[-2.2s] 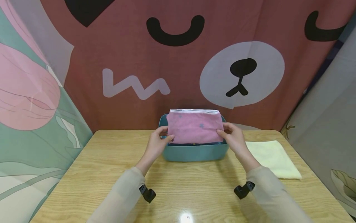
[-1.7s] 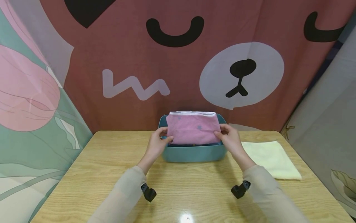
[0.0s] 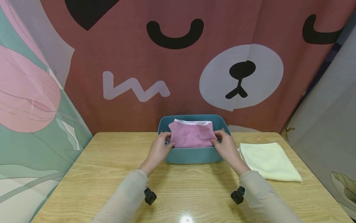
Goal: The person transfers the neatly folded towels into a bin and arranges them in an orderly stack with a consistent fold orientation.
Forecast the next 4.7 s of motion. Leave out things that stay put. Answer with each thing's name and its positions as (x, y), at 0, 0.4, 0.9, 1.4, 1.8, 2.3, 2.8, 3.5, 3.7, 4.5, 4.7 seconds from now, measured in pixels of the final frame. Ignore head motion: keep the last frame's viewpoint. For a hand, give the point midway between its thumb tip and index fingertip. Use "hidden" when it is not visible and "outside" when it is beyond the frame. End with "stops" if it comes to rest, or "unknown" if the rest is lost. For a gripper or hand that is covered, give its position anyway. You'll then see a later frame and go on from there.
pink folded towel: (192, 134) (193, 142) stops
left hand: (176, 140) (175, 138) (179, 139) (192, 142) (201, 143) (219, 150) (235, 161) (239, 168) (240, 168) (243, 165) (244, 163)
right hand: (214, 137) (213, 136) (214, 136) (225, 136) (240, 139) (251, 145) (264, 149) (280, 156) (284, 157) (295, 159) (298, 160)

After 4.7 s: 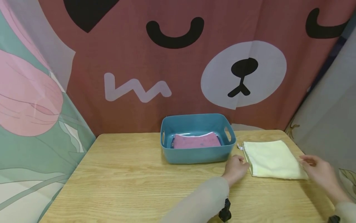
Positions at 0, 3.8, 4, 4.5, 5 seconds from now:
pale yellow folded towel: (273, 160) (277, 167) (277, 168) (276, 171) (276, 174)
left hand: (249, 162) (255, 171) (257, 170) (256, 173) (255, 178)
right hand: (304, 158) (303, 164) (302, 165) (301, 168) (302, 169)

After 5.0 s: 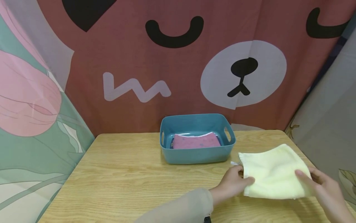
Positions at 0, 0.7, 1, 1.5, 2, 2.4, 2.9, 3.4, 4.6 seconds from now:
pale yellow folded towel: (276, 174) (270, 177) (264, 178) (254, 178) (244, 178) (234, 175) (226, 175) (219, 175) (207, 159)
left hand: (255, 178) (248, 184) (244, 184) (235, 184) (225, 183) (215, 183) (207, 181) (200, 175) (187, 158)
right hand: (302, 170) (293, 172) (287, 173) (277, 174) (265, 172) (255, 170) (247, 167) (242, 166) (233, 155)

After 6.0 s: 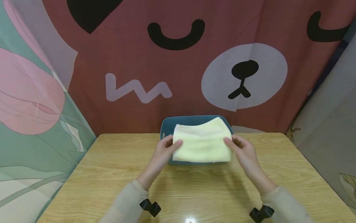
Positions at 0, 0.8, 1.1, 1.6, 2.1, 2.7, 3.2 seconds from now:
pale yellow folded towel: (202, 142) (200, 134) (199, 131) (199, 129) (199, 131) (198, 134) (198, 135)
left hand: (183, 141) (183, 131) (181, 127) (182, 126) (183, 130) (183, 136) (182, 138)
right hand: (227, 138) (224, 128) (221, 124) (220, 122) (219, 125) (217, 130) (218, 131)

